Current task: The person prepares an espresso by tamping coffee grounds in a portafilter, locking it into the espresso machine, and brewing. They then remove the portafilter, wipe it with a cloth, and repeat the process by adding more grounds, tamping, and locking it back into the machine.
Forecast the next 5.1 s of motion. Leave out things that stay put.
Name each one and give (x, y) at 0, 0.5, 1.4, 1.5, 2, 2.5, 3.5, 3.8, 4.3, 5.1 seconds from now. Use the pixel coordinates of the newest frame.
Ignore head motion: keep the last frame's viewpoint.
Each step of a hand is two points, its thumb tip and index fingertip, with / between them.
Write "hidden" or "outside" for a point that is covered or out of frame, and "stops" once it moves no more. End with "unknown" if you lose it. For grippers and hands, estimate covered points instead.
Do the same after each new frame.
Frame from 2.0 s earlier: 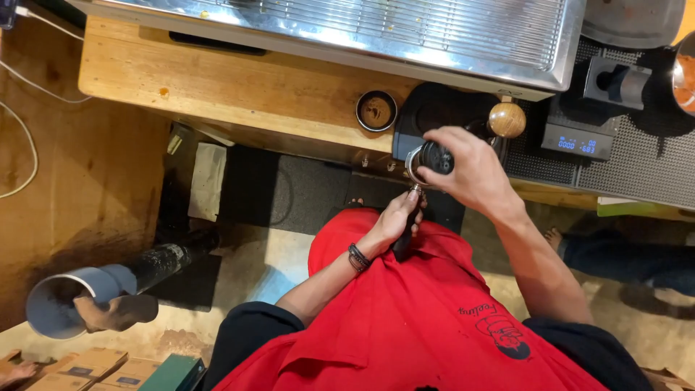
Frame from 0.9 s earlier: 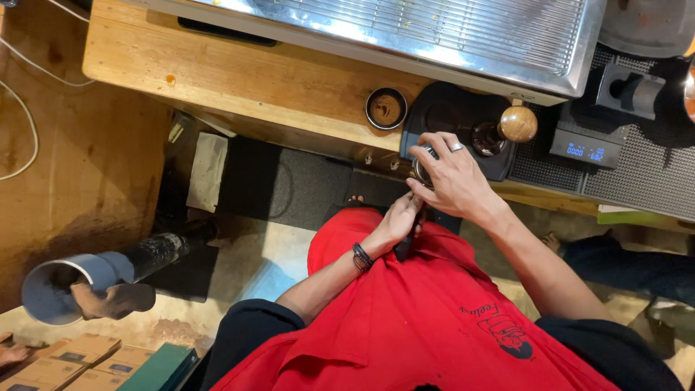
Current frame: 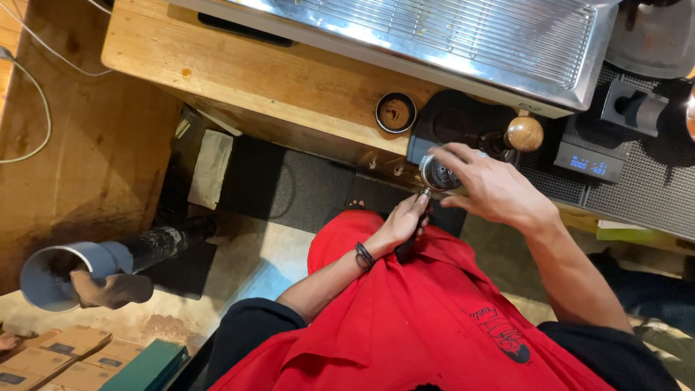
round black coffee distributor: (441, 171) (441, 170) (440, 170) (442, 170) (457, 129) (459, 123) stops
tamper with round wooden handle: (522, 135) (522, 135) (522, 135) (522, 135) (522, 135) (515, 134) (454, 168) (443, 161) (433, 171) (444, 156)
right hand: (444, 209)/(437, 157) (429, 181)/(465, 161) (436, 157)/(470, 163) (431, 162)/(467, 157) (451, 149)/(453, 116) (497, 142)/(512, 120) (435, 173)/(450, 155) (415, 170)/(428, 150) (413, 187)/(423, 169) (429, 150)/(438, 157)

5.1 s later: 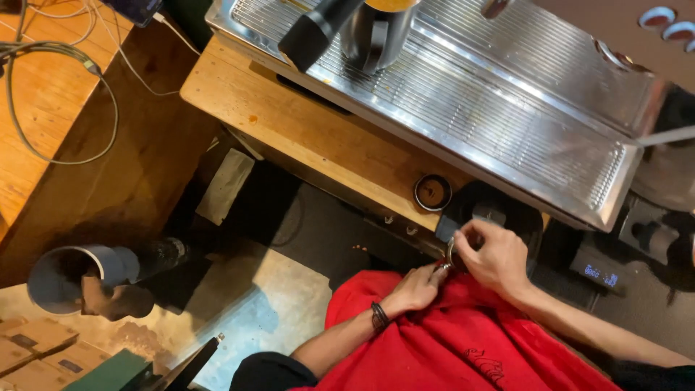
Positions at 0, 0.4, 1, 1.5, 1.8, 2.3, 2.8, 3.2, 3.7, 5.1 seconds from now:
black-handled portafilter: (443, 267) (439, 266) (450, 275) (459, 281) (468, 300) (457, 285) (440, 234) (400, 242) (381, 244) (439, 253)
tamper with round wooden handle: (469, 241) (484, 252) (536, 236) stops
left hand: (446, 265)/(444, 278) (440, 263)/(436, 284) (449, 272)/(457, 287) (462, 279)/(453, 293) (474, 260)/(461, 241) (496, 270)/(477, 252) (421, 204)/(419, 213) (377, 161)/(383, 157) (364, 159)/(353, 166) (397, 242)/(433, 197)
right hand: (458, 234)/(464, 241) (473, 263)/(488, 242) (525, 251)/(558, 225) (444, 289)/(443, 293) (460, 320)/(462, 320) (445, 305)/(449, 308) (419, 254)/(419, 250) (383, 265)/(387, 268) (365, 264)/(369, 267) (423, 276)/(421, 273)

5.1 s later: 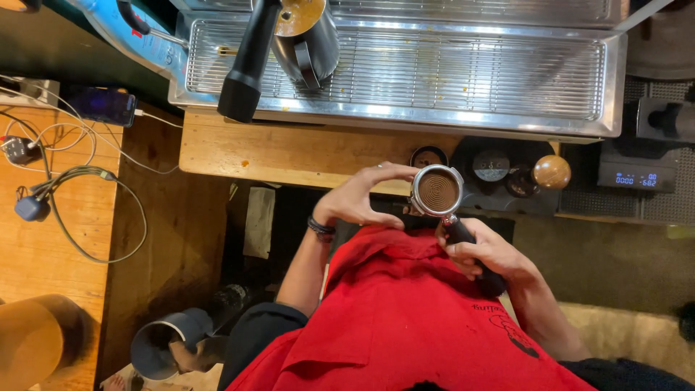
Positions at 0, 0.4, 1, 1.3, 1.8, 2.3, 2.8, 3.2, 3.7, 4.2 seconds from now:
black-handled portafilter: (452, 224) (460, 187) (458, 13) (461, 12) (477, 14) (491, 11) (493, 22) stops
stainless steel pitcher: (305, 43) (305, 43) (305, 43) (305, 43) (305, 43) (305, 43) (305, 43) (305, 43) (305, 43) (312, 22)
left hand: (403, 230)/(422, 177) (426, 188)/(434, 189) (434, 165)/(441, 154) (427, 164)/(432, 152) (438, 157)/(437, 157) (461, 151)/(470, 158) (524, 106)/(527, 79) (538, 40)/outside (368, 157)/(362, 145) (319, 172)/(314, 160)
right hand: (444, 250)/(441, 248) (456, 217)/(449, 214) (430, 17)/(441, 1) (434, 16)/outside (503, 15)/(437, 44) (515, 13)/(454, 59) (498, 55)/(442, 80) (455, 95)/(440, 100) (365, 118)/(363, 97) (307, 72)/(307, 88)

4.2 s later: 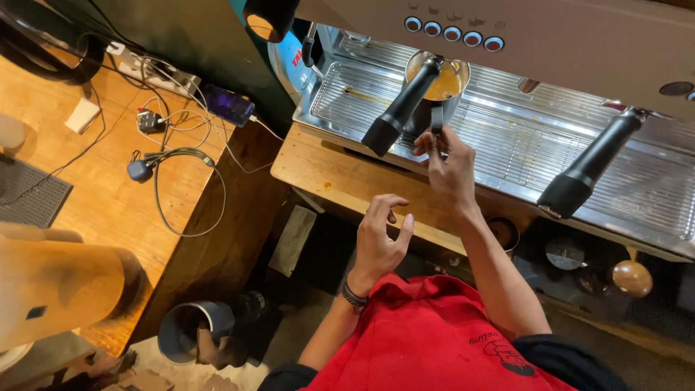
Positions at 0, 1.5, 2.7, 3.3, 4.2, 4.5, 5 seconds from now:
black-handled portafilter: (421, 80) (421, 80) (394, 64) (386, 133) (222, 262) (189, 300) (173, 328)
stainless steel pitcher: (437, 92) (583, 140) (538, 124) (538, 124) hidden hidden hidden
left hand: (409, 215)/(407, 204) (459, 211)/(461, 200) (305, 182)/(315, 187) (306, 193)/(322, 204) (204, 293)/(214, 294) (198, 332)/(198, 337) (229, 348)/(222, 355)
right hand: (427, 131)/(419, 143) (525, 204)/(532, 205) (389, 51)/(388, 64) (372, 137)/(376, 144) (230, 277)/(238, 281) (203, 311)/(211, 313) (189, 330)/(181, 317)

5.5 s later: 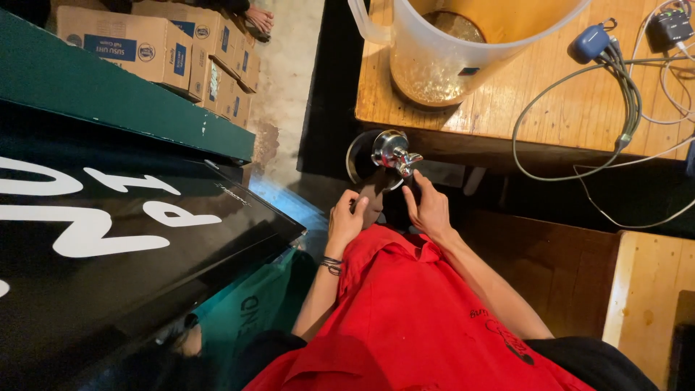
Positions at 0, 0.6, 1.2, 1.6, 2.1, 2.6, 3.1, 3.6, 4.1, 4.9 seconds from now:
black-handled portafilter: (408, 177) (429, 192) (416, 194) (412, 196) (408, 197) (413, 192) (410, 191) (413, 186) (406, 187) (407, 173)
brown cleaning cloth: (369, 200) (377, 193) (391, 184) (380, 185) (384, 179) (386, 175) (364, 177) (387, 188) (388, 184) (371, 174)
left hand: (365, 199)/(360, 199) (378, 190)/(373, 192) (388, 194)/(381, 170) (371, 177)/(372, 171) (388, 197)/(386, 168) (393, 186)/(390, 152) (346, 157)/(338, 148) (375, 187)/(394, 152) (379, 183)/(377, 147) (363, 178)/(353, 152)
right hand: (405, 188)/(414, 173) (440, 202)/(422, 193) (423, 205)/(414, 195) (420, 206)/(410, 195) (415, 205)/(406, 194) (418, 199)/(411, 188) (418, 201)/(408, 190) (424, 196)/(405, 192) (413, 194)/(405, 186) (414, 184)/(407, 170)

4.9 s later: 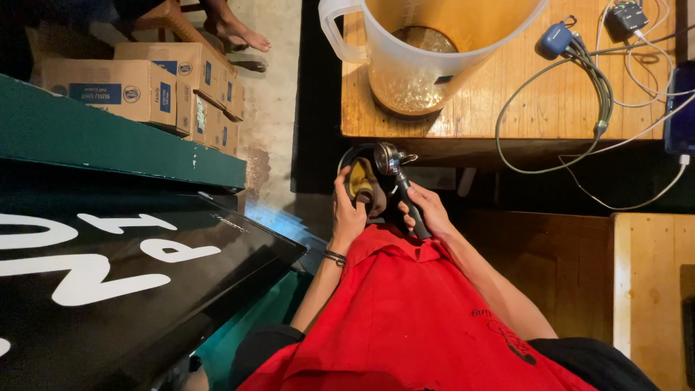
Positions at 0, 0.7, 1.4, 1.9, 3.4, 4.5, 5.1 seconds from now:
black-handled portafilter: (400, 180) (400, 191) (404, 192) (403, 195) (411, 187) (404, 188) (392, 196)
brown cleaning cloth: (365, 186) (380, 186) (356, 194) (375, 180) (380, 190) (376, 189) (353, 181)
left hand: (357, 191)/(344, 166) (377, 176)/(364, 154) (341, 182)/(340, 165) (376, 194)/(381, 165) (376, 181)/(374, 163) (372, 180)/(366, 162) (350, 172)/(341, 160)
right hand: (408, 190)/(399, 178) (400, 198)/(392, 185) (414, 201)/(397, 192) (411, 198)/(398, 190) (426, 193)/(401, 191) (420, 193)/(399, 200) (397, 205)/(385, 199)

